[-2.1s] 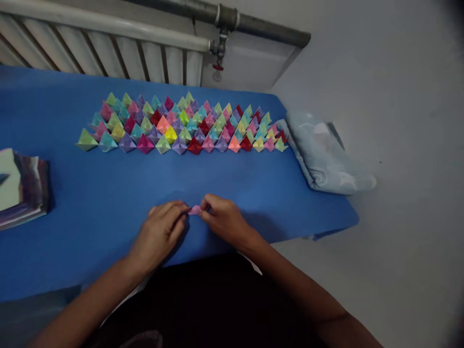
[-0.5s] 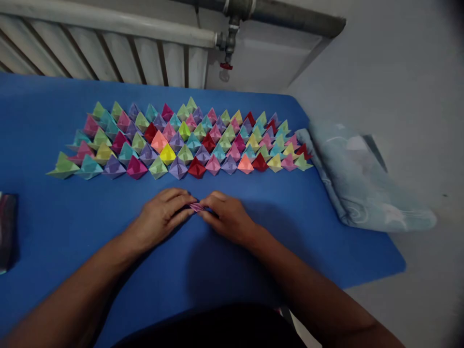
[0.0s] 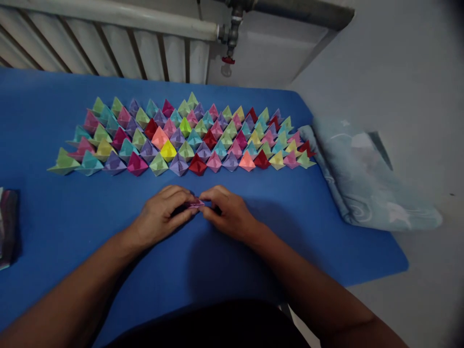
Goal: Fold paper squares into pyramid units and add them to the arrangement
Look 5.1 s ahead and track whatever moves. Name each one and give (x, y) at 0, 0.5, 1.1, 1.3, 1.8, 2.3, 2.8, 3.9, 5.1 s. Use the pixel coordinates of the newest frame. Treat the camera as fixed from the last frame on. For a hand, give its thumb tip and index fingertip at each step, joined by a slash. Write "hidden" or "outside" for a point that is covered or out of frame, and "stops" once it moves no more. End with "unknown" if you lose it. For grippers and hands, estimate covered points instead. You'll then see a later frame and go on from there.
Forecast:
pink folded paper unit: (196, 204) (194, 205) (195, 198) (192, 197) (186, 198) (196, 211) (196, 214) (193, 203) (195, 213)
left hand: (196, 208)/(197, 205) (192, 206)/(194, 208) (188, 199)/(187, 194) (192, 202)/(188, 192) (185, 197)/(187, 189) (191, 211)/(200, 198) (192, 209)/(198, 200) (187, 197)/(189, 189) (191, 205)/(196, 203)
right hand: (204, 207)/(197, 202) (197, 207)/(193, 207) (209, 201)/(205, 204) (207, 203)/(203, 208) (204, 206)/(201, 207) (201, 204)/(195, 206) (200, 206)/(197, 212) (203, 201)/(200, 201) (200, 205)/(196, 211)

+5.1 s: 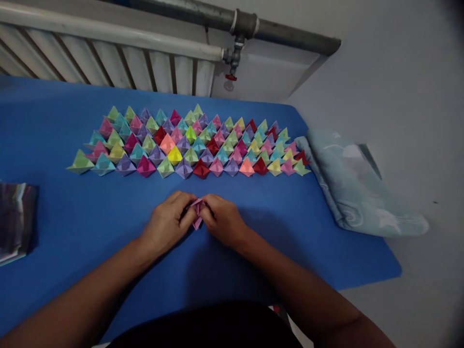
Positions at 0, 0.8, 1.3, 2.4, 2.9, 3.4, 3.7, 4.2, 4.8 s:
left hand: (195, 204)/(199, 203) (193, 205)/(196, 210) (194, 205)/(194, 201) (189, 216)/(193, 221) (186, 212)/(196, 214) unknown
right hand: (203, 206)/(199, 211) (200, 207)/(200, 215) (203, 205)/(202, 203) (208, 213)/(202, 215) (209, 214)/(198, 209) (208, 213)/(200, 210) (210, 212)/(198, 209) (214, 212)/(205, 214) (200, 221)/(198, 222)

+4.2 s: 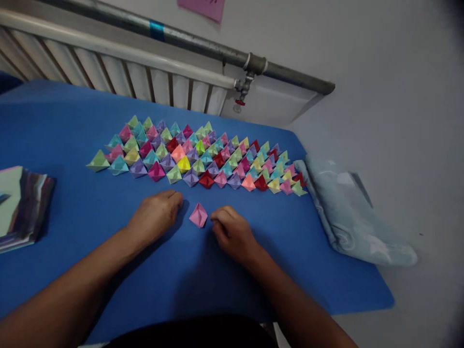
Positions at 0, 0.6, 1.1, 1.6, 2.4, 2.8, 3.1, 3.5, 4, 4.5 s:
pink folded paper unit: (199, 216) (199, 216) (215, 177) (200, 114) (194, 125) stops
left hand: (174, 202)/(178, 209) (174, 201)/(179, 208) (191, 205)/(194, 213) (188, 208)/(198, 214) (186, 208)/(195, 214) (187, 210)/(195, 215) (187, 209)/(196, 216) (188, 205)/(195, 212) stops
right hand: (216, 220)/(207, 222) (202, 227)/(200, 229) (224, 184)/(220, 188) (206, 118)/(203, 122) (196, 124)/(195, 126) (196, 127)/(195, 128) (204, 115)/(202, 117) (205, 195)/(198, 198) (201, 224)/(194, 227) (198, 222)/(193, 226)

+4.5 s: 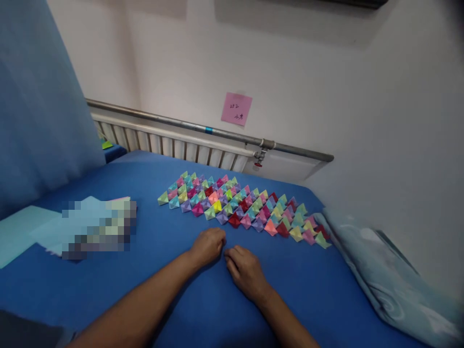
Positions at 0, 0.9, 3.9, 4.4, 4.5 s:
light blue paper square: (74, 220) (74, 220) (168, 222) (223, 238) (223, 243)
left hand: (218, 239)/(223, 244) (112, 227)/(115, 220) (164, 226)/(163, 223) (215, 229)/(209, 225) (216, 233)/(209, 230)
right hand: (229, 255)/(224, 258) (228, 255)/(223, 257) (231, 252)/(227, 252) (250, 239)/(244, 237) (247, 242)/(246, 239)

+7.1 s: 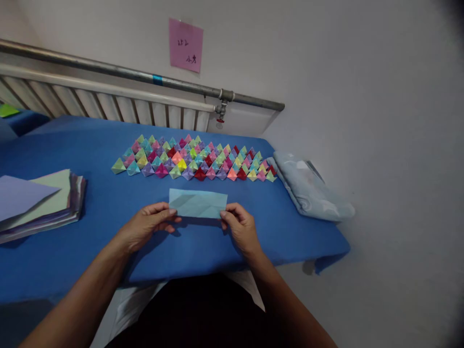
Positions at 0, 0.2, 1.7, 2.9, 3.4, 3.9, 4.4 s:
light blue paper square: (198, 204) (200, 211) (192, 226) stops
left hand: (180, 212)/(176, 213) (184, 218)/(175, 225) (194, 244)/(196, 232) (198, 237)/(193, 241) (196, 234)/(190, 240) (194, 235)/(187, 241) (189, 236)/(182, 238)
right hand: (221, 211)/(222, 214) (220, 219)/(223, 203) (214, 237)/(207, 239) (213, 235)/(213, 239) stops

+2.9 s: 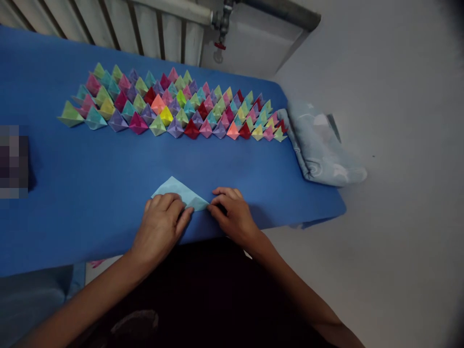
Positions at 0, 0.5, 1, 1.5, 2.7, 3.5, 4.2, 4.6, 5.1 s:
light blue paper square: (180, 194) (181, 195) (181, 195) (182, 195) (180, 197) (177, 200) (190, 212) stops
left hand: (192, 208)/(186, 211) (189, 204)/(183, 210) (186, 205)/(179, 211) (181, 206)/(173, 207) (185, 212)/(180, 214) (180, 210)/(180, 214) (169, 209)/(171, 204) (182, 214)/(184, 214) (190, 228)/(188, 223)
right hand: (209, 204)/(209, 208) (208, 202)/(211, 208) (209, 203)/(212, 208) (210, 203)/(212, 207) (204, 213)/(199, 201) (205, 206)/(204, 193) (189, 209)/(185, 197) (199, 208)/(192, 200) (214, 212)/(205, 213)

